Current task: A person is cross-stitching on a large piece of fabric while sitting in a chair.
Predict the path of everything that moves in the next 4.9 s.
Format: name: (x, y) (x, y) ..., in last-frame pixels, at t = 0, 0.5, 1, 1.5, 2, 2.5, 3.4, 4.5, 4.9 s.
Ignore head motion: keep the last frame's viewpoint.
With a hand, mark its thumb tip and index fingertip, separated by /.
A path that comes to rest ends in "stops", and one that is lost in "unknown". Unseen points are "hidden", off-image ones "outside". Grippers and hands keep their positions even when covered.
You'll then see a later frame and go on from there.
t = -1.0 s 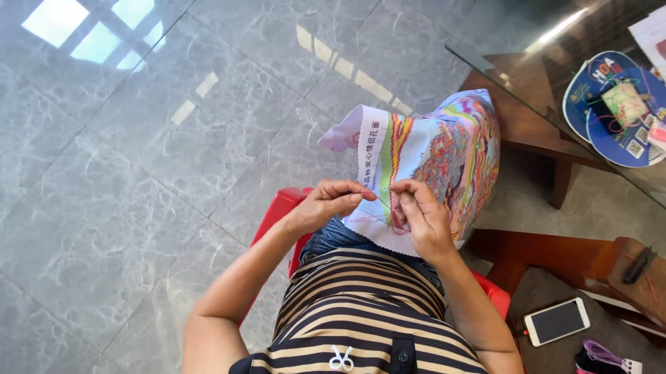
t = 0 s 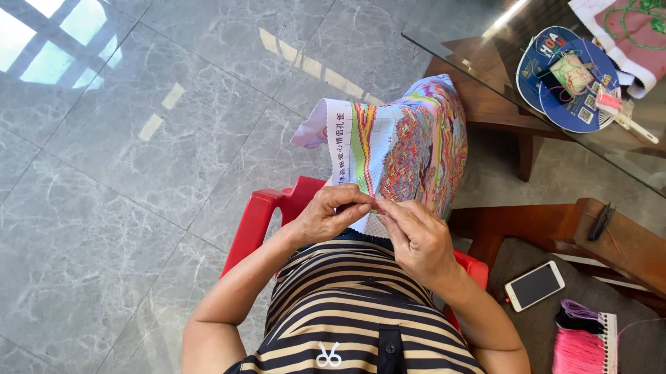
needle with red thread: (374, 206) (372, 205) (378, 192) (379, 192) (377, 192) (377, 192) (384, 193) stops
left hand: (371, 207)/(377, 207) (370, 209)/(377, 209) (377, 194)/(385, 195) (375, 196)/(386, 188) (374, 193)/(385, 189) (373, 185)/(382, 186) (376, 193)/(383, 192) (374, 189)/(379, 189) (379, 197)/(385, 192)
right hand: (382, 214)/(376, 202) (383, 209)/(373, 197) (391, 183)/(382, 181) (389, 194)/(380, 185) (385, 195)/(381, 192) (384, 198)/(381, 196) (391, 191)/(388, 193) (385, 198)/(382, 201) (387, 199)/(385, 202)

